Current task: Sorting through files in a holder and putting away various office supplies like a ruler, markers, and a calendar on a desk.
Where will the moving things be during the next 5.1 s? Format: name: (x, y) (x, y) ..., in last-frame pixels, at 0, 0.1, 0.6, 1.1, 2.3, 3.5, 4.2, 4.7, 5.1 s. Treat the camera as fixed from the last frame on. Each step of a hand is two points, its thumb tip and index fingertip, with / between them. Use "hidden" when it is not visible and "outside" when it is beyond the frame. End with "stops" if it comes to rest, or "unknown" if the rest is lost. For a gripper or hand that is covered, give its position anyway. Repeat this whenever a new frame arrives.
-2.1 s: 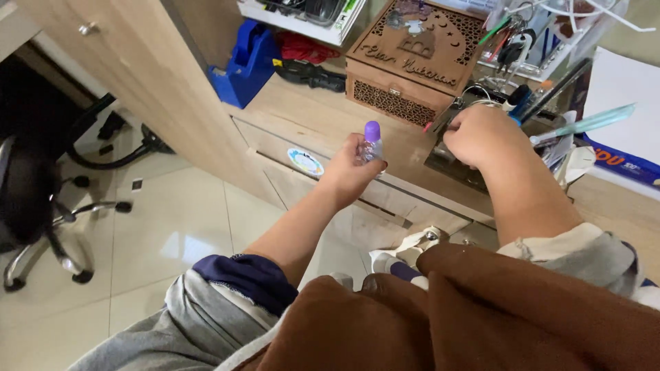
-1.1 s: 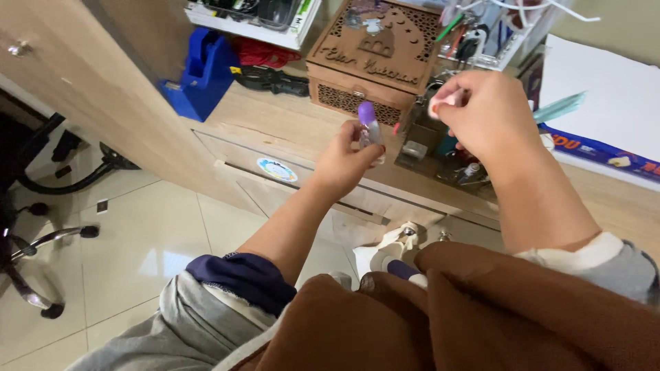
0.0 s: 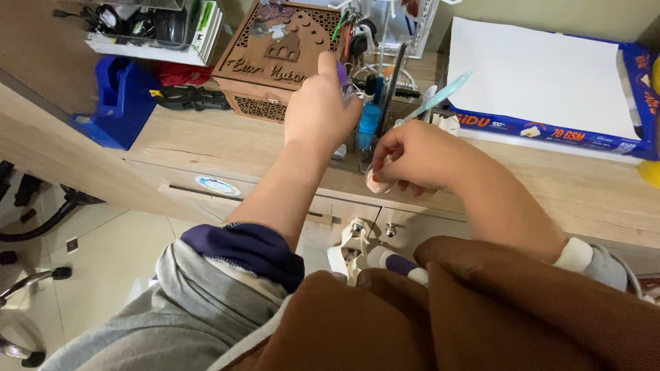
small clear bottle with purple cap: (342, 80) (345, 84) (352, 108) (348, 115) stops
small pale pink highlighter: (376, 181) (377, 180) (378, 182) (366, 167) (344, 97) (338, 107) (337, 108) (331, 111) (332, 112)
left hand: (355, 99)/(331, 69) (354, 103)/(334, 75) (351, 108)/(346, 101) (321, 111)/(321, 98) (323, 162)/(318, 149) (316, 155)/(318, 152) (313, 150)/(318, 146) (317, 161)/(317, 148) (326, 155)/(318, 141)
right hand: (372, 178)/(380, 175) (377, 178)/(381, 175) (378, 180)/(384, 177) (364, 168)/(367, 164) (328, 97)/(336, 91) (324, 102)/(328, 88) (329, 116)/(333, 103) (319, 127)/(327, 103) (399, 149)/(408, 145)

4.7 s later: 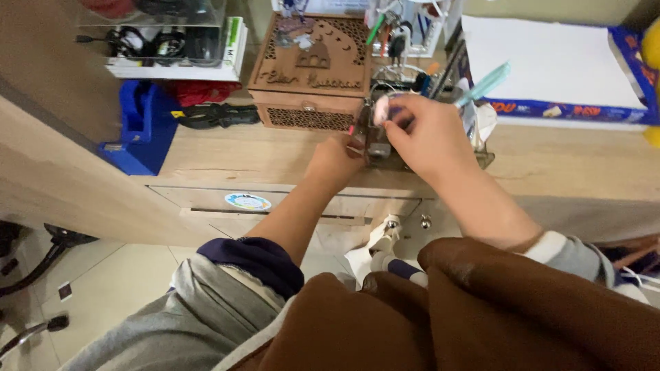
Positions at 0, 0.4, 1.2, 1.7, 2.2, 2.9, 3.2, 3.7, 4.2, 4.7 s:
left hand: (363, 162)/(359, 149) (373, 155)/(360, 143) (377, 159)/(361, 145) (375, 165)/(355, 153) (248, 294)/(239, 281) outside outside outside outside outside
right hand: (387, 125)/(391, 101) (464, 137)/(469, 133) (434, 132)/(429, 102) (423, 168)/(419, 164) (329, 226)/(336, 227) outside outside outside outside outside

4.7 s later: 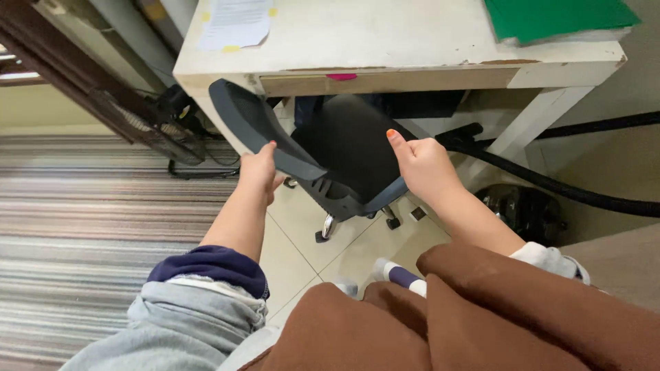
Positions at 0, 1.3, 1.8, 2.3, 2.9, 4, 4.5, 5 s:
black mesh-back office chair: (325, 155) (340, 150) stops
spiral-bound desk calendar: hidden outside outside outside outside (348, 37) (267, 28) (224, 29)
left hand: (273, 142)/(261, 148) outside outside outside outside (306, 65)/(312, 62) (233, 77)/(235, 69) (185, 77)/(194, 70)
right hand: (391, 132)/(407, 173) outside outside outside outside (397, 21)/(382, 29) (327, 18)/(304, 19) (263, 24)/(253, 22)

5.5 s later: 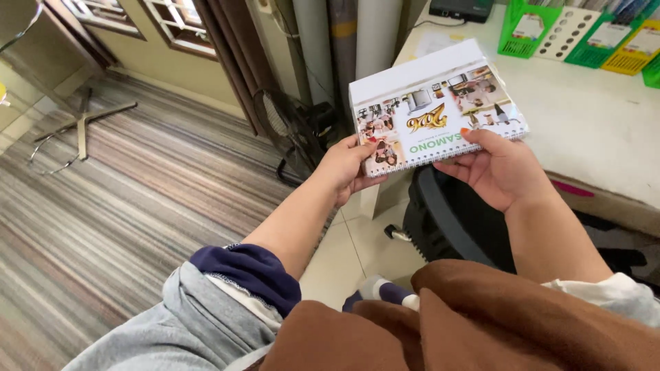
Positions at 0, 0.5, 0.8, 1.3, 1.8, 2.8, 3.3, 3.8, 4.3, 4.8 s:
spiral-bound desk calendar: (435, 108) (475, 26) outside outside outside outside outside stops
left hand: (372, 142)/(379, 137) (418, 68)/(425, 73) (442, 33)/(437, 39) outside outside outside outside outside outside outside
right hand: (468, 134)/(454, 118) (468, 41)/(473, 30) outside outside outside outside outside outside outside outside

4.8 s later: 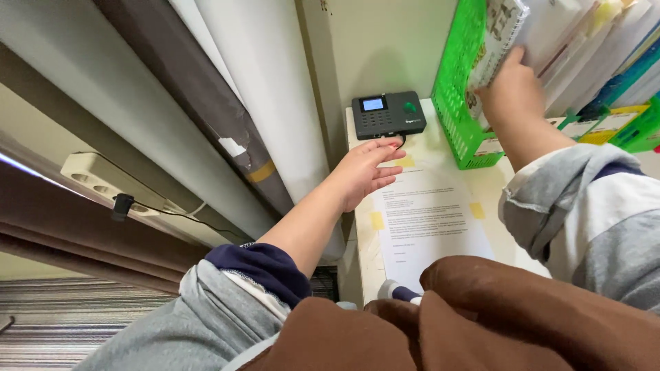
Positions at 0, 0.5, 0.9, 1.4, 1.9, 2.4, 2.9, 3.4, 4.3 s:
spiral-bound desk calendar: (497, 46) (497, 48) (497, 50) (494, 44) (494, 49) (474, 87) (474, 87) hidden hidden
left hand: (390, 147)/(399, 143) (384, 147)/(392, 144) (375, 155)/(385, 154) (380, 151)/(389, 149) (379, 152)/(389, 150) (405, 184)/(416, 181) (484, 295)/(497, 287) outside unknown
right hand: (478, 92)/(512, 62) (490, 89)/(513, 63) (491, 89)/(505, 77) (482, 66)/(511, 56) (506, 56)/(523, 42) (519, 162)/(515, 166) (577, 359)/outside outside unknown

